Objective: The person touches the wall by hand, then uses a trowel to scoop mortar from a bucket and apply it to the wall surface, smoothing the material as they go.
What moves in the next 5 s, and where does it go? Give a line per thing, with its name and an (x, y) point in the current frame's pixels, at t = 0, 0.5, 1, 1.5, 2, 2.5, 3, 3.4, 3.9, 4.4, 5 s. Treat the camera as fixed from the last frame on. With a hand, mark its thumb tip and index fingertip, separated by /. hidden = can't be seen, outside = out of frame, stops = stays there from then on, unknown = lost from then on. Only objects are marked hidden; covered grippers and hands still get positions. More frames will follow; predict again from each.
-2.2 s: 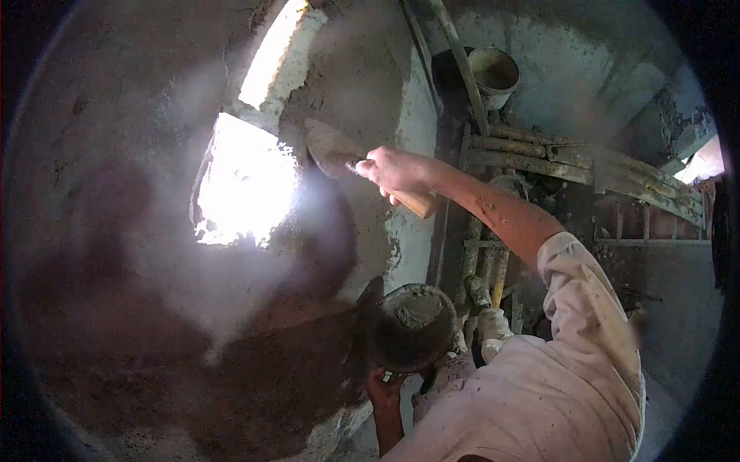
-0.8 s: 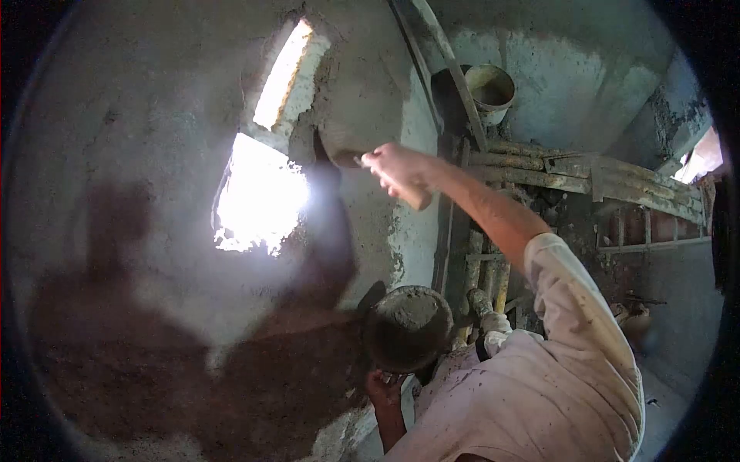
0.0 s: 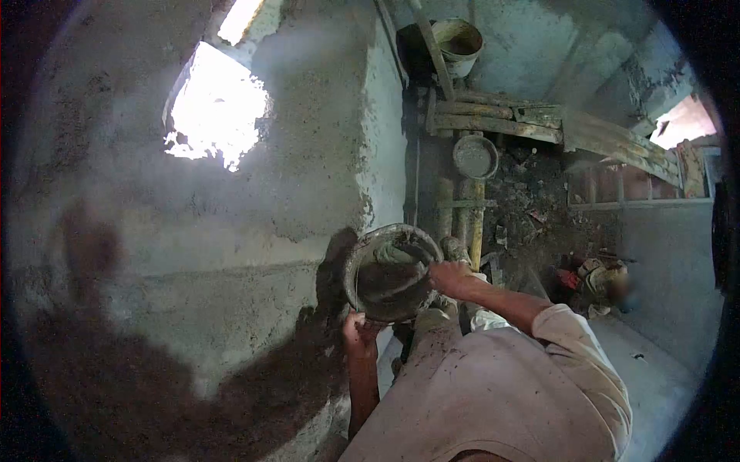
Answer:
wooden-handled steel trowel: (410, 275) (426, 268) (422, 169) (414, 252) (437, 244) (464, 130) (383, 240) (405, 313) (467, 224) (312, 125) (431, 215)
dark round mortar bucket: (393, 274) (404, 269) (385, 265) (391, 275) (414, 249) (393, 252) (382, 301) (397, 305) (393, 285) (383, 267) (397, 233)
left hand: (359, 310)/(362, 313) (359, 303)/(359, 312) (361, 306)/(360, 305) (355, 320)/(358, 309) (371, 285)/(371, 292) (357, 297)/(359, 299) (349, 333)/(351, 334) (358, 329)/(357, 337) (352, 315)/(351, 322) (354, 306)/(357, 302) (364, 269)/(365, 275)
right hand: (442, 276)/(439, 265) (445, 292)/(448, 300) (408, 170)/(416, 172) (438, 278)/(440, 263) (454, 266)/(454, 272) (431, 158)/(445, 154) (399, 290)/(403, 271) (429, 312)/(430, 307) (481, 264)/(468, 260) (304, 140)/(316, 136) (447, 239)/(450, 232)

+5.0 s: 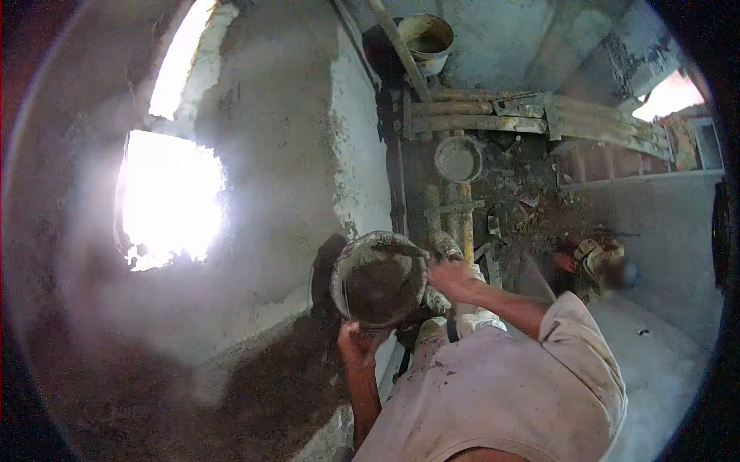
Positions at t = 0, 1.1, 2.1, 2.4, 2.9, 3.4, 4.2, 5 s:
wooden-handled steel trowel: (414, 252) (349, 138) (416, 213) (453, 85) (276, 160) (400, 237) (418, 279) (263, 227)
dark round mortar bucket: (379, 281) (394, 258) (390, 221) (387, 211) (382, 241) (371, 280) (399, 268) (373, 263)
left hand: (351, 321)/(352, 326) (370, 288)/(369, 283) (346, 256)/(350, 259) (348, 251)/(351, 257) (337, 286)/(348, 287) (343, 324)/(348, 324) (347, 302)/(353, 305) (336, 310)/(339, 306)
right hand: (432, 275)/(435, 266) (343, 162)/(348, 164) (437, 225)/(436, 238) (463, 122)/(451, 119) (276, 174)/(280, 158) (418, 263)/(426, 253) (436, 286)/(436, 292) (269, 250)/(268, 225)

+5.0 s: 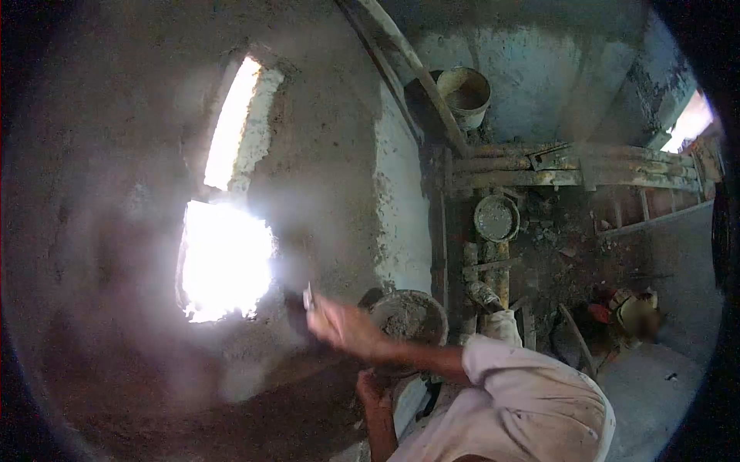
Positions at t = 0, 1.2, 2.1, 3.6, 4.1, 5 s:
wooden-handled steel trowel: (309, 297) (313, 226) (333, 262) (519, 112) (300, 207) (451, 292)
dark round mortar bucket: (405, 329) (400, 341) (412, 344) (418, 260) (411, 275) (429, 285)
left hand: (367, 368)/(370, 364) (374, 376)/(378, 379) (378, 377)/(383, 374) (381, 290)/(386, 298) (373, 306)/(377, 308) (384, 311)/(384, 295)
right hand: (313, 317)/(313, 294) (330, 226)/(340, 247) (360, 258)/(372, 276) (500, 145)/(506, 142) (307, 262)/(310, 234) (467, 298)/(473, 306)

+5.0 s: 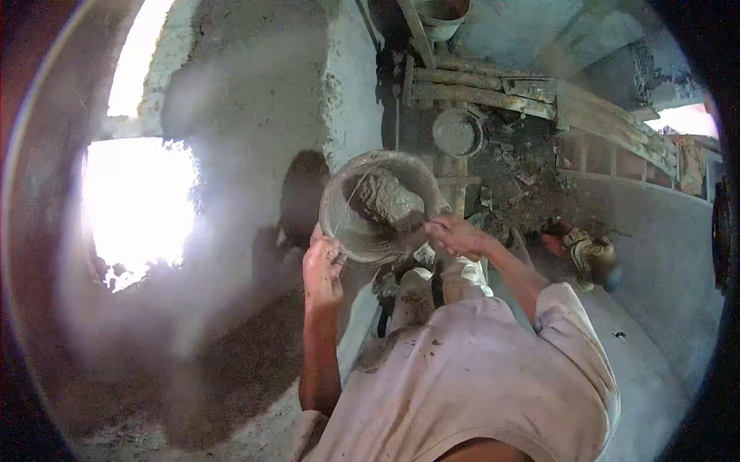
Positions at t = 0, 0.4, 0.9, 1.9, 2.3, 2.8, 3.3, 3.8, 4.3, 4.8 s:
wooden-handled steel trowel: (407, 214) (421, 203) (492, 106) (408, 199) (397, 208) (467, 88) (178, 183) (372, 177) (227, 60) (199, 119)
dark round mortar bucket: (383, 208) (400, 197) (383, 195) (373, 218) (372, 204) (372, 197) (362, 231) (358, 265) (350, 278) (353, 257)
left hand: (329, 239)/(329, 218) (346, 218)/(350, 218) (350, 223)/(352, 226) (343, 242)/(341, 237) (328, 225)/(329, 228) (338, 227)/(336, 237) (328, 266)/(332, 264) (328, 286)/(331, 285) (323, 309)/(325, 308) (324, 286)/(326, 286)
right hand: (426, 224)/(432, 232) (441, 221)/(443, 227) (483, 133)/(480, 134) (437, 232)/(434, 223) (411, 223)/(420, 229) (465, 123)/(457, 119) (174, 239)/(178, 201) (395, 208)/(380, 210) (239, 59)/(247, 74) (217, 112)/(235, 130)

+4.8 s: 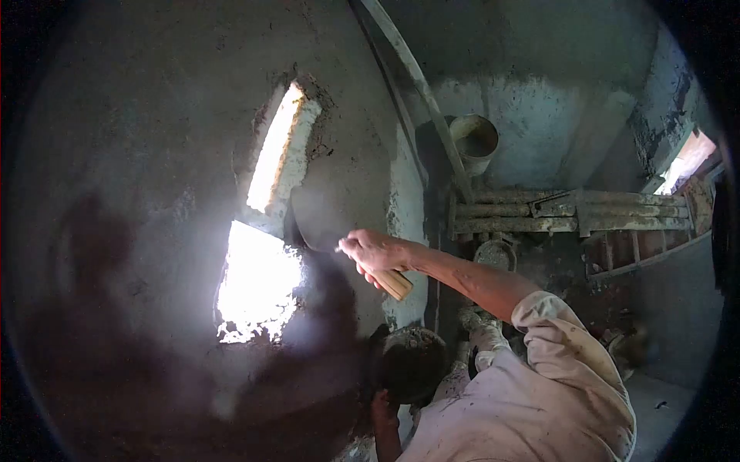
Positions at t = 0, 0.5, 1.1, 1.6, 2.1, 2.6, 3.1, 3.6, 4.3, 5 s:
wooden-handled steel trowel: (326, 237) (360, 187) (364, 182) (357, 201) (483, 263) (547, 315) (570, 297) (595, 298) (471, 186) (480, 206)
dark round mortar bucket: (410, 365) (409, 375) (403, 368) (415, 363) (405, 395) (410, 429) (417, 396) (423, 364) (450, 225) (464, 219)
left hand: (383, 388)/(385, 388) (384, 403)/(385, 403) (404, 406)/(383, 397) (416, 394)/(400, 387) (410, 409)/(400, 403) (405, 394)/(398, 386) (407, 372)/(404, 366) (408, 363)/(409, 358) (448, 240)/(446, 242) (458, 236)/(452, 237)
right hand: (343, 236)/(351, 252) (376, 183)/(376, 196) (381, 184)/(388, 202) (374, 203)/(384, 221) (492, 272)/(493, 283) (544, 321)/(543, 326) (568, 303)/(567, 308) (585, 295)/(583, 302) (488, 192)/(484, 188) (473, 145)/(472, 144)

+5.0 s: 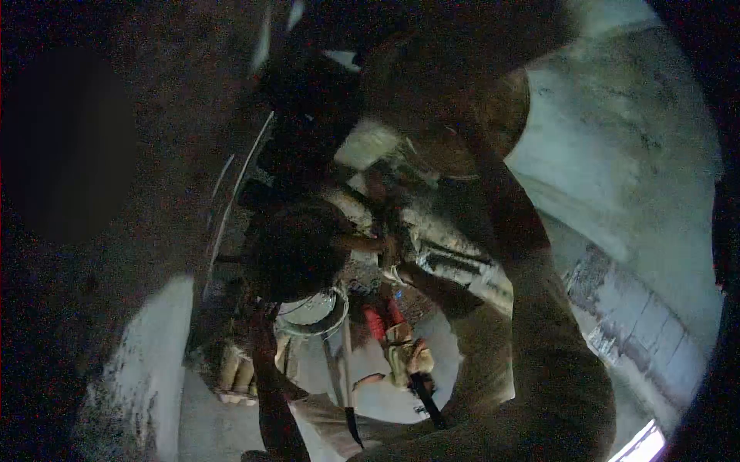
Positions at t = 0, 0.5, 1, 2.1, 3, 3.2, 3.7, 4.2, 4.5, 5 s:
wooden-handled steel trowel: (347, 243) (340, 245) (327, 264) (333, 242) (340, 241) (327, 259) (315, 262) (303, 265) hidden hidden
dark round mortar bucket: (296, 251) (298, 258) (280, 269) (297, 249) (300, 242) (301, 242) (297, 246) (296, 246) (296, 251) (301, 246)
small pale plastic water scoop: hidden (463, 61) (515, 200) (462, 103) hidden hidden hidden hidden hidden hidden
left hand: (264, 309)/(253, 294) (269, 308)/(253, 303) (285, 296)/(281, 281) (258, 284)/(248, 269) (265, 285)/(261, 274) (263, 282)/(259, 271) (266, 291)/(256, 276) (266, 288)/(252, 270) (253, 282)/(253, 263) (265, 276)/(263, 258)
right hand: (445, 96)/(444, 87) (455, 111)/(454, 104) (538, 239)/(530, 223) (473, 133)/(468, 116) (345, 237)/(341, 215) (343, 281)/(332, 261) (342, 287)/(340, 275) (313, 294)/(315, 289) (345, 273)/(348, 257) (319, 297)/(318, 286)

